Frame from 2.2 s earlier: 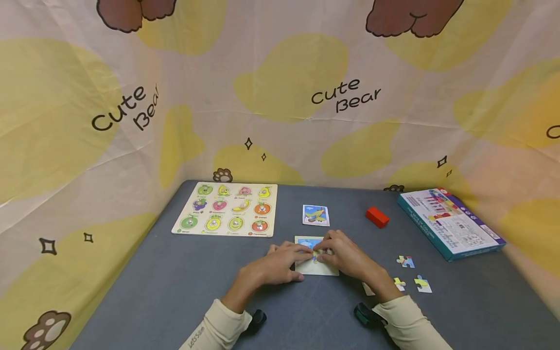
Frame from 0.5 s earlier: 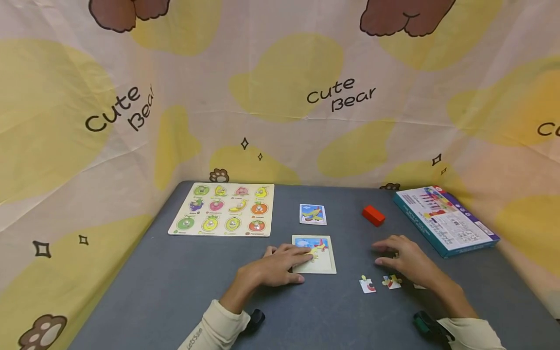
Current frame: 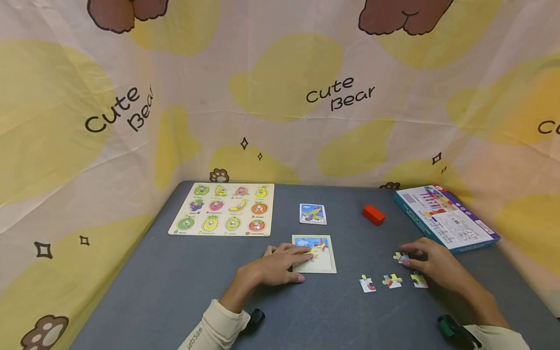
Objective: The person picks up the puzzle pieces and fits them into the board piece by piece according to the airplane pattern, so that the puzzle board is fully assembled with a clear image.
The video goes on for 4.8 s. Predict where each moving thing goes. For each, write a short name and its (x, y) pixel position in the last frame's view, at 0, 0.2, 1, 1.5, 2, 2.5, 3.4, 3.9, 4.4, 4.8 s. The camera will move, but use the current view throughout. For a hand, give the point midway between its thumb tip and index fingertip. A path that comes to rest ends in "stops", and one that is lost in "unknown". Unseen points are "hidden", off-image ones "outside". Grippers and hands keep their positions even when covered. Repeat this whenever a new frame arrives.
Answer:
blue and yellow jigsaw piece: (402, 258) (401, 257) (402, 257) (394, 255) (366, 253) (341, 253) (323, 253) stops
right hand: (398, 258) (402, 259) (403, 260) (395, 259) (367, 256) (342, 255) (323, 256) stops

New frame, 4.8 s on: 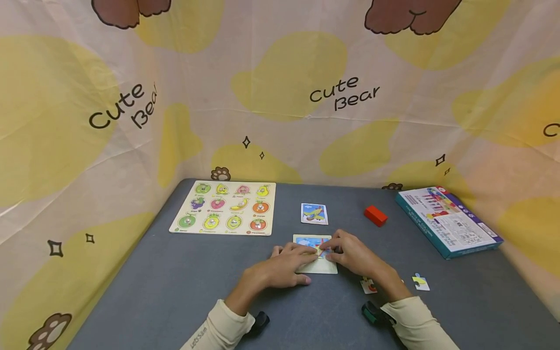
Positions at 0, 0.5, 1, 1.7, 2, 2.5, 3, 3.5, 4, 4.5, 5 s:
white and red corner jigsaw piece: (368, 286) (368, 286) (368, 286) (368, 285) (367, 285) (364, 281) (343, 272) (320, 265) (306, 262) (303, 262) (301, 263)
left hand: (313, 269) (318, 272) (318, 272) (315, 268) (306, 264) (299, 266) (297, 264) stops
right hand: (320, 254) (325, 254) (353, 276) (368, 290) (366, 290) (362, 287) (342, 277) (320, 269) (307, 265) (304, 265) (301, 265)

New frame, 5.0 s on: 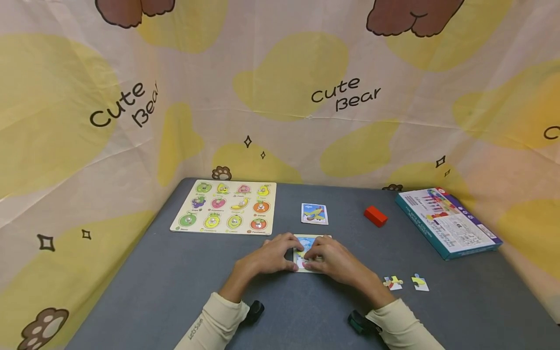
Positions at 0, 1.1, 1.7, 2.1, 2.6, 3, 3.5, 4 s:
right hand: (301, 264) (302, 261) (305, 262) (325, 261) (358, 269) (378, 277) (390, 286) (394, 287)

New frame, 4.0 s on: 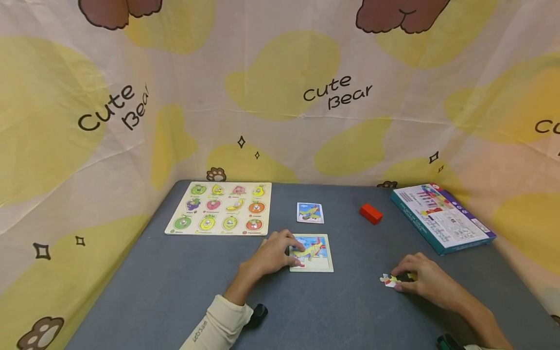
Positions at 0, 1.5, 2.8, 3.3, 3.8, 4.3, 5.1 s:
yellow, red and white jigsaw piece: (389, 280) (334, 262) (309, 263) stops
right hand: (390, 284) (335, 265) (309, 264) (307, 264) (308, 262) (308, 262) (336, 261)

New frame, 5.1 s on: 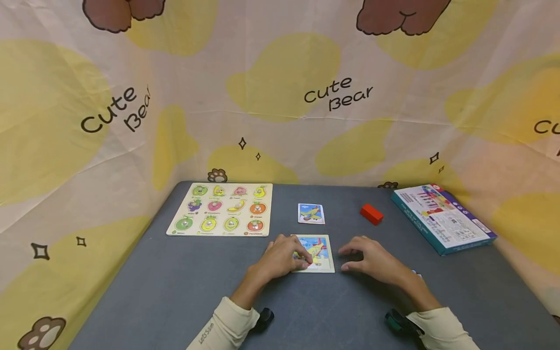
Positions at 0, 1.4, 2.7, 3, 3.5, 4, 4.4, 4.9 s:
yellow and white corner jigsaw piece: (417, 274) (416, 279) (398, 273) (379, 269) (348, 265) (330, 264) (324, 262) (322, 262)
right hand: (337, 262) (412, 280) (397, 278) (378, 273) (346, 269) (329, 266) (324, 263) (321, 262)

